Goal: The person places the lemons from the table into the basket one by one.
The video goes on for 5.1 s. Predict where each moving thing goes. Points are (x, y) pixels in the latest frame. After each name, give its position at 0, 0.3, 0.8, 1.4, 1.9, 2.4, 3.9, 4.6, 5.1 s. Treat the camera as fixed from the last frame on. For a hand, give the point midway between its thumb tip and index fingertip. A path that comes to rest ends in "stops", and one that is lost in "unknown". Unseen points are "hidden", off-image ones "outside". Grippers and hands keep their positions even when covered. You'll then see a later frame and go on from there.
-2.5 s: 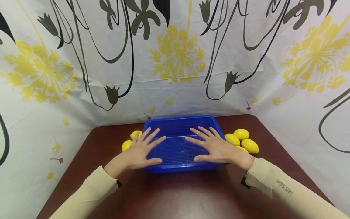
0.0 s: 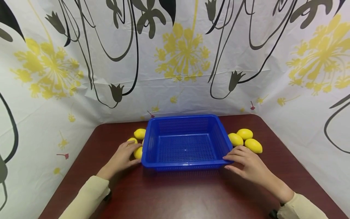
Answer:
yellow lemon: (139, 153) (139, 153) (139, 154) (136, 145) (134, 132) (139, 128) (168, 116) (187, 116) (198, 125)
left hand: (145, 153) (145, 153) (146, 153) (141, 145) (139, 132) (144, 128) (173, 117) (193, 116) (203, 125)

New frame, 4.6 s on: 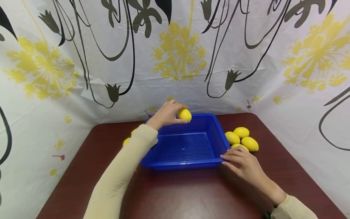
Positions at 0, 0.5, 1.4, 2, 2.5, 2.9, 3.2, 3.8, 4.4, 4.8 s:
yellow lemon: (184, 116) (195, 124) (197, 133) (198, 135) stops
left hand: (190, 115) (200, 124) (202, 133) (203, 136) (203, 136) (203, 137) (203, 136) (198, 126) (176, 114) (163, 113)

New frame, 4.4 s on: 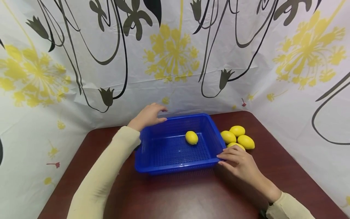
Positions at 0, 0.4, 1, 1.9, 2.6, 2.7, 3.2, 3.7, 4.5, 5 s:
yellow lemon: (125, 149) (125, 149) (125, 149) (125, 149) (128, 148) (128, 149) (128, 148) (128, 147) (125, 135) (131, 127)
left hand: (171, 115) (158, 115) (139, 121) (130, 141) (132, 146) (133, 145) (133, 147) (132, 146) (130, 135) (137, 127)

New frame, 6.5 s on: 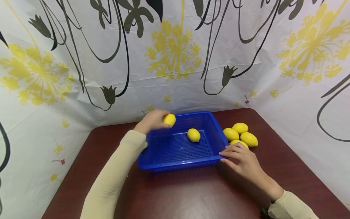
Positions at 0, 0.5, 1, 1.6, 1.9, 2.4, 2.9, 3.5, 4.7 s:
yellow lemon: (169, 120) (178, 129) (185, 135) (188, 134) stops
left hand: (175, 121) (183, 130) (189, 135) (193, 134) (192, 134) (193, 135) (193, 134) (192, 132) (164, 117)

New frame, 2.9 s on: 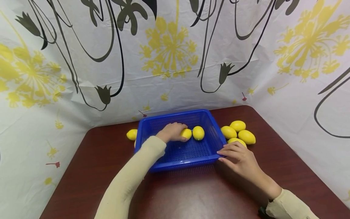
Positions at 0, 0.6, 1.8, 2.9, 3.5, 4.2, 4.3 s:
left hand: (191, 134) (189, 131) (160, 116) (138, 121) (138, 129) (137, 131) (137, 131)

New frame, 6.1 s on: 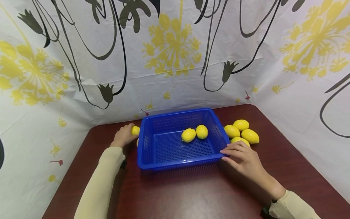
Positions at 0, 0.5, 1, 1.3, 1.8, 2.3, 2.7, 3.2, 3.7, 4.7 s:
yellow lemon: (135, 131) (135, 131) (133, 131) (131, 127) (134, 119) (141, 115) (145, 113) (156, 111) (170, 116) (176, 128)
left hand: (140, 129) (138, 130) (136, 129) (134, 127) (138, 119) (145, 115) (150, 114) (161, 111) (174, 116) (180, 129)

